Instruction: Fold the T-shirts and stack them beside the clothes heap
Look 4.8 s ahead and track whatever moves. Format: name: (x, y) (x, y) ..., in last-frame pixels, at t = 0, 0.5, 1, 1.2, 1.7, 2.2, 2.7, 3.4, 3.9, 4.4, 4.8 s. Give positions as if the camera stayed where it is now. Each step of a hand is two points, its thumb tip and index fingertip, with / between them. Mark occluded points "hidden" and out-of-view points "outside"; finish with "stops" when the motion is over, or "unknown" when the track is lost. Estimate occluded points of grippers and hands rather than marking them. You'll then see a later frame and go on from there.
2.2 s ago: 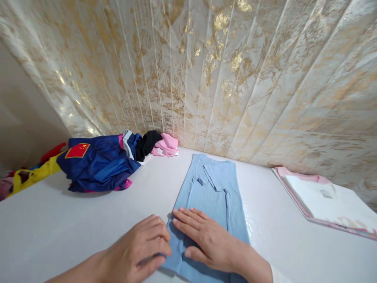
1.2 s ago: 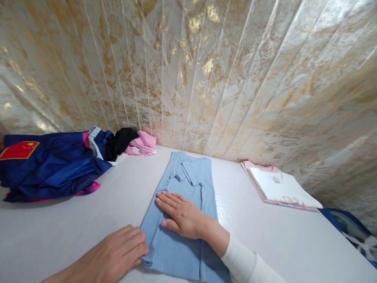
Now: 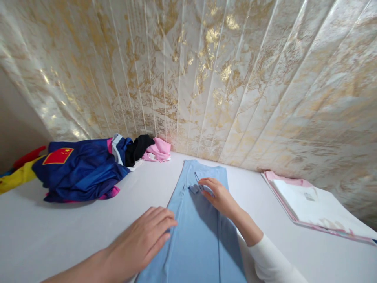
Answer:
left hand: (168, 235)/(179, 231) (184, 233)/(184, 204) (182, 234)/(181, 205) (174, 222)/(179, 202) (170, 221)/(174, 202) (154, 243)/(158, 248) (152, 266)/(157, 272) outside (177, 247)/(189, 245) outside/(190, 281) (189, 270)/(189, 273)
right hand: (202, 192)/(196, 185) (187, 185)/(186, 186) (189, 185)/(187, 186) (188, 189)/(181, 187) (187, 199)/(181, 181) (174, 257)/(164, 244) (187, 269)/(173, 268) (210, 255)/(201, 260) (206, 240)/(200, 245) (206, 248)/(200, 245) (206, 245)/(199, 248)

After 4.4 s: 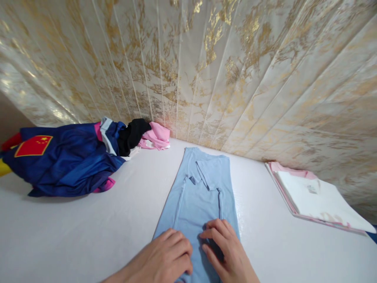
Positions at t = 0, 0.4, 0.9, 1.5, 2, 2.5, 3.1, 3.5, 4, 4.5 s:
left hand: outside/(190, 276) (189, 261)/(190, 265) (185, 247)/(189, 257) outside/(188, 282) outside outside outside outside outside outside
right hand: (207, 242)/(201, 240) (206, 238)/(200, 241) (195, 253)/(192, 256) (198, 238)/(192, 243) (198, 245)/(193, 246) (207, 255)/(200, 246) (218, 259)/(204, 244) (219, 244)/(205, 232) (216, 213)/(204, 208) (204, 222)/(187, 212)

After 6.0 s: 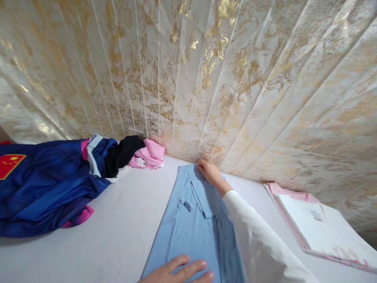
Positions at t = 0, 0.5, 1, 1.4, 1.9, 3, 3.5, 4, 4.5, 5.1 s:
light blue T-shirt: (198, 228) (195, 228) (195, 228) (195, 228) (195, 228) (194, 214) (195, 214) (195, 214) (197, 219) (197, 219)
right hand: (198, 169)/(198, 166) (206, 174)/(202, 170) (207, 212)/(209, 193) (227, 225)/(224, 203) (231, 262)/(225, 234) outside (250, 282)/(240, 266) outside (262, 281)/(245, 274) (207, 252)/(214, 222)

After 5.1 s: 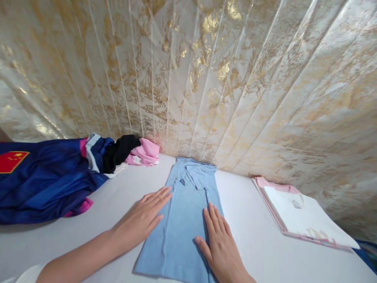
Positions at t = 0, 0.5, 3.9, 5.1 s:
left hand: (161, 211)/(175, 195) (160, 222)/(170, 205) (161, 220)/(174, 207) (218, 217)/(216, 197)
right hand: (197, 236)/(204, 211) (164, 242)/(165, 214) (193, 158)/(191, 156) (222, 174)/(217, 173)

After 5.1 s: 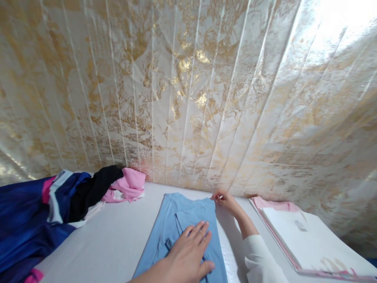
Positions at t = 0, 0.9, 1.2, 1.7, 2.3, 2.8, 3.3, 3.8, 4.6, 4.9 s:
light blue T-shirt: (185, 247) (182, 258) (182, 258) (182, 258) (182, 258) (182, 258) (182, 258) (182, 258) (181, 272) (179, 272)
left hand: (218, 268)/(214, 235) (184, 222)/(193, 208) (186, 219)/(192, 204) (169, 193)/(175, 185) (172, 191)/(177, 190) (177, 206)/(180, 192) (160, 230)/(168, 210) outside/(165, 257) (159, 241)/(164, 236) (153, 245)/(163, 239)
right hand: (218, 200)/(212, 200) (213, 207)/(205, 199) (201, 214)/(201, 199) (187, 232)/(193, 213) (190, 228)/(196, 209) (190, 228)/(195, 210) (189, 229)/(189, 214) (174, 246)/(168, 246) (175, 245)/(167, 245) (172, 246)/(166, 251)

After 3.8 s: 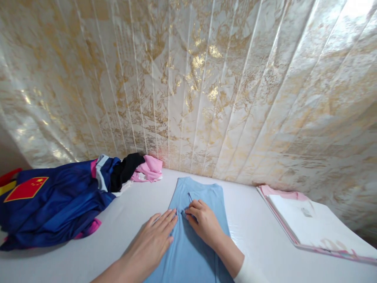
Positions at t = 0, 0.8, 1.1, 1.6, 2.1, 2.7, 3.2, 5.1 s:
left hand: (171, 237)/(182, 221) (177, 210)/(181, 207) (172, 212)/(180, 209) (171, 225)/(180, 221) (165, 229)/(180, 219) (170, 219)/(178, 206) (173, 254)/(179, 224) (160, 248)/(161, 251)
right hand: (189, 214)/(184, 214) (190, 214)/(183, 213) (187, 214)/(182, 217) (186, 220)/(182, 218) (217, 203)/(208, 199) (206, 220)/(205, 204) (205, 220)/(209, 202) unknown

